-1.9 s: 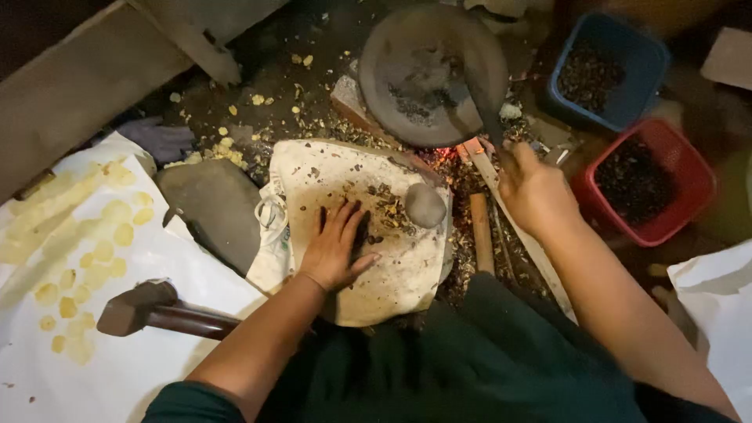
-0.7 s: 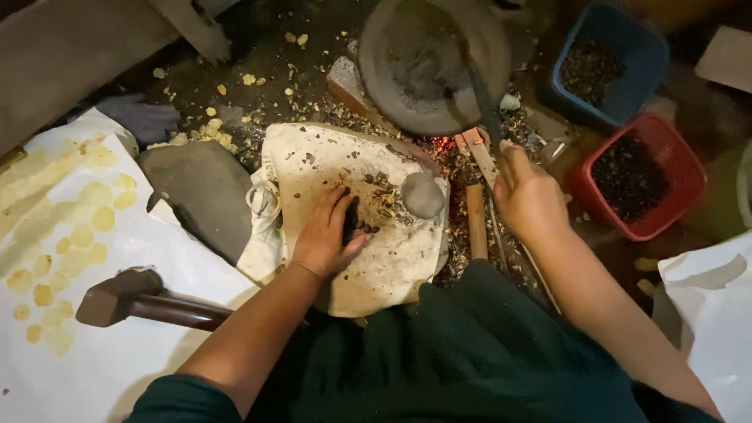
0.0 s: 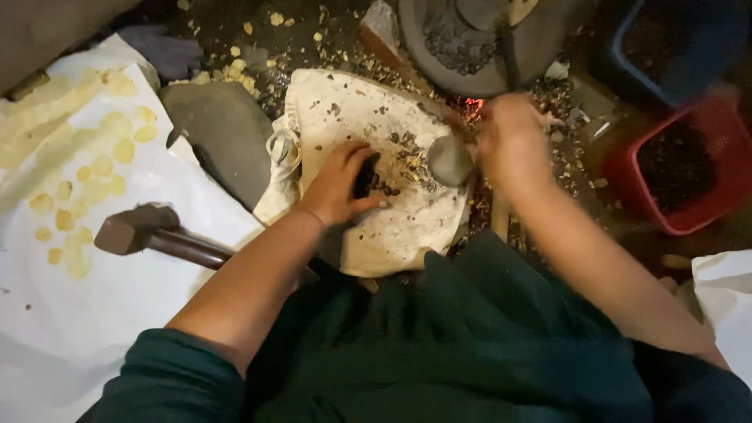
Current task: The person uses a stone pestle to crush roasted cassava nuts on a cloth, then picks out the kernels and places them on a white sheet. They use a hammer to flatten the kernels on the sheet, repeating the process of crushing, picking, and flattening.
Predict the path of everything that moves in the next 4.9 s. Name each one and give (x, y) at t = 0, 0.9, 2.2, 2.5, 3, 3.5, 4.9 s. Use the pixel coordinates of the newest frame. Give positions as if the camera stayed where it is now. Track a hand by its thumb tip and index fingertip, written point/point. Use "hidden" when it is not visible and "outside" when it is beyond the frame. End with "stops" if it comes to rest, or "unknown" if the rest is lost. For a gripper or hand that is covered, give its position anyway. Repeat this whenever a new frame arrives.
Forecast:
round grey stone pestle: (449, 161) (435, 159) (430, 195) (392, 151) (391, 137) (398, 161) (394, 160)
left hand: (382, 202)/(373, 149) (376, 174)/(374, 165) (375, 196)/(368, 163) (370, 187)/(364, 173) (363, 181)/(360, 173) (379, 175)/(371, 162) (366, 171)/(361, 163)
right hand: (488, 129)/(488, 114) (429, 167)/(434, 143) (423, 205)/(428, 179) (386, 166)/(386, 132) (391, 150)/(399, 126) (395, 176)/(399, 146) (392, 178)/(399, 152)

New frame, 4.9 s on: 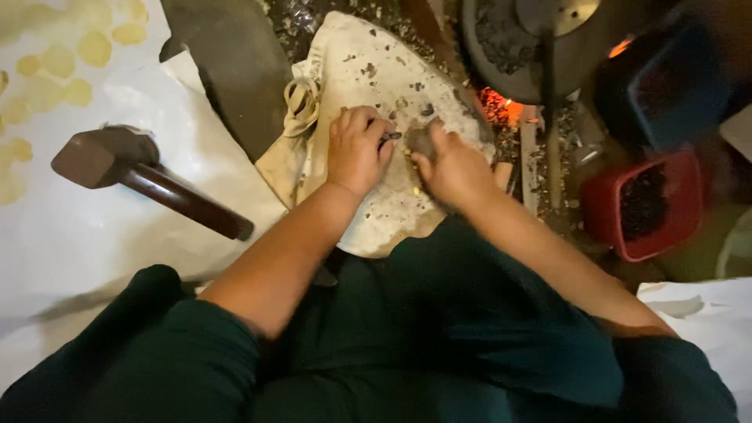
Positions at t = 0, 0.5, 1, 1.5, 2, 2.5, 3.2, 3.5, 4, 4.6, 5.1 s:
round grey stone pestle: (423, 141) (415, 136) (424, 148) (430, 122) (430, 139) (423, 121) (416, 124) (428, 127) (400, 139) (422, 155) (415, 133)
left hand: (391, 144)/(389, 134) (382, 148)/(384, 124) (389, 147)/(388, 136) (392, 146)/(389, 121) (398, 143)/(396, 130) (387, 141)/(393, 113) (382, 153)/(382, 115) (390, 141)/(389, 126) (385, 148)/(381, 122) (394, 150)/(388, 138) (374, 152)/(376, 140)
right hand: (418, 160)/(432, 134) (415, 154)/(421, 121) (424, 169)/(434, 139) (426, 139)/(441, 105) (429, 155)/(441, 127) (420, 138)/(431, 110) (415, 146)/(424, 108) (424, 144)/(442, 124) (404, 160)/(403, 124) (428, 172)/(432, 145) (414, 149)/(426, 123)

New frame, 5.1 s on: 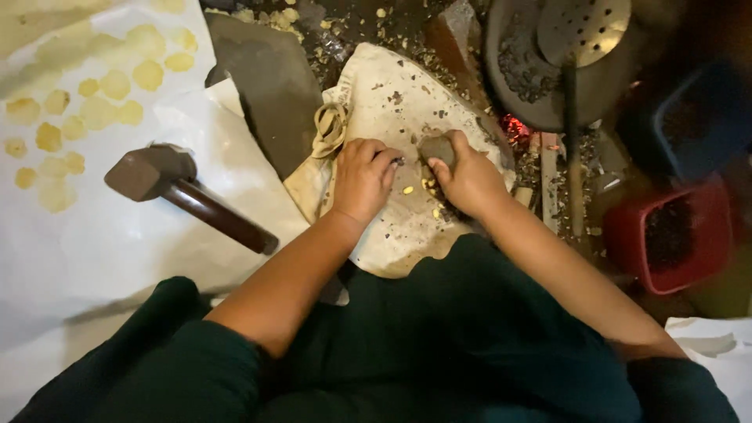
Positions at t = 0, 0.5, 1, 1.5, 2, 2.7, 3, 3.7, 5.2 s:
round grey stone pestle: (436, 150) (446, 155) (431, 148) (438, 153) (436, 148) (415, 149) (436, 161) (429, 142) (415, 155)
left hand: (395, 167)/(398, 156) (409, 169)/(407, 155) (399, 168)/(399, 146) (408, 169)/(404, 150) (398, 164)/(399, 152) (384, 172)/(388, 156) (399, 168)/(398, 159) (385, 173)/(394, 163) (380, 185)/(383, 152)
right hand: (434, 166)/(446, 141) (440, 171)/(455, 145) (433, 163)/(440, 139) (436, 170)/(443, 136) (437, 163)/(442, 134) (418, 169)/(417, 135) (438, 177)/(443, 149) (427, 158)/(441, 135) (416, 178)/(422, 144)

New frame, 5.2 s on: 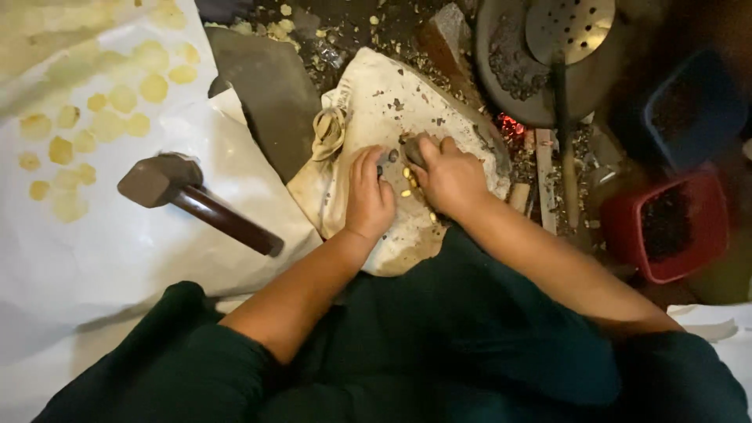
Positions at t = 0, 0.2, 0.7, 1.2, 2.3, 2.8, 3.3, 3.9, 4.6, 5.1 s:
round grey stone pestle: (416, 152) (452, 127) (471, 133) stops
long-handled perforated metal ladle: (560, 95) (560, 95) (582, 93) (623, 115) (631, 117) (617, 112) (572, 106) stops
long flat pale firewood stick: (545, 186) (545, 186) (545, 186) (545, 186) (545, 186) (545, 186) (585, 177) (546, 193) (562, 190) (562, 190)
left hand: (383, 181)/(384, 149) (368, 158)/(371, 131) (398, 182)/(403, 167) (432, 169)/(446, 169) (427, 203)/(437, 165) (429, 204)/(434, 164) (427, 204)/(434, 165) (427, 201)/(433, 163) (426, 188)/(427, 182) (400, 154)/(412, 151)
right hand: (418, 174)/(422, 140) (449, 153)/(449, 117) (560, 163)/(563, 158) (605, 182)/(612, 158) (600, 191)/(619, 163) (598, 194)/(617, 163) (519, 178)/(525, 176) (527, 181)/(536, 182) (445, 198)/(445, 194) (476, 195)/(471, 183)

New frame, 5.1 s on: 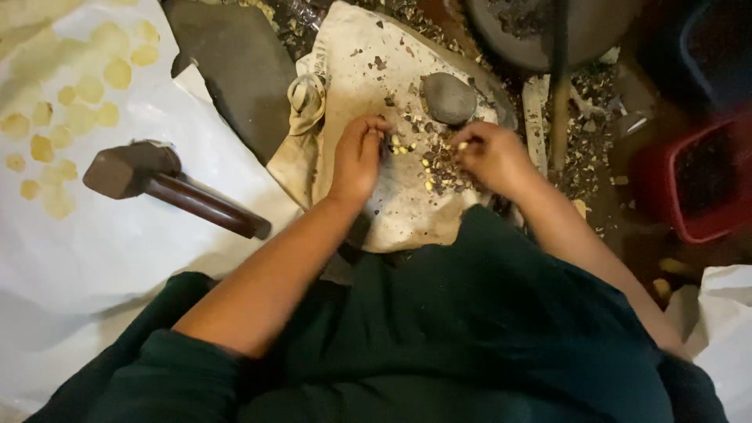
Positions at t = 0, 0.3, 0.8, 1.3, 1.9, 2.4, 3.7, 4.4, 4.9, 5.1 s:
handful of yellow kernels: hidden hidden hidden hidden hidden (350, 124) hidden (357, 120) (325, 110) (341, 124)
left hand: (373, 132)/(386, 128) (419, 172)/(427, 166) (423, 164)/(428, 163) (422, 162)/(424, 165) (403, 124)/(418, 118) (356, 96)/(372, 105) (405, 153)/(404, 149) (345, 87)/(363, 90) (309, 70)/(327, 62) (325, 100)/(339, 97)
right hand: (463, 166)/(456, 153) (442, 185)/(436, 174) (449, 192)/(451, 186) (453, 185)/(457, 168) (447, 173)/(444, 165) (433, 168)/(431, 161) (449, 170)/(445, 163) (436, 194)/(433, 182) (421, 164)/(423, 154) (426, 134)/(416, 130)

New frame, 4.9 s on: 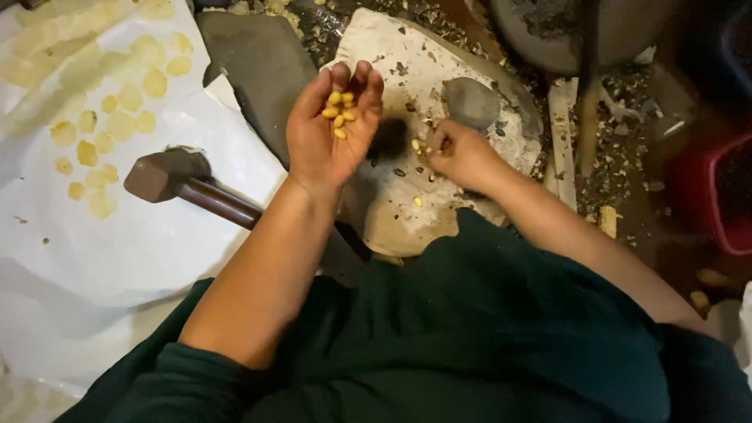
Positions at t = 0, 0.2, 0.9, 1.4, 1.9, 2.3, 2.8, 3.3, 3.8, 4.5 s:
heavy hammer with dark handle: (189, 187) (189, 187) (189, 187) (189, 187) (189, 187) (189, 187) (189, 187) (252, 154) (20, 60) (146, 116)
handful of yellow kernels: (338, 112) (355, 125) (324, 119) (336, 136) (351, 140) (384, 148) (111, 131) hidden hidden hidden
left hand: (324, 72)/(340, 65) (340, 101)/(353, 98) (317, 92)/(326, 94) (326, 103)/(338, 106) (344, 109)/(357, 115) (377, 111)/(389, 118) (114, 124)/(108, 102) (177, 147)/(170, 140) (165, 134)/(160, 131) (152, 161)/(152, 157)
right hand: (434, 164)/(437, 154) (439, 135)/(429, 131) (422, 181)/(416, 177) (408, 135)/(405, 122) (417, 152)/(413, 139) (377, 154)/(374, 120) (242, 197)/(247, 160) (270, 165)/(295, 149) (127, 93)/(128, 87) (174, 132)/(195, 101)

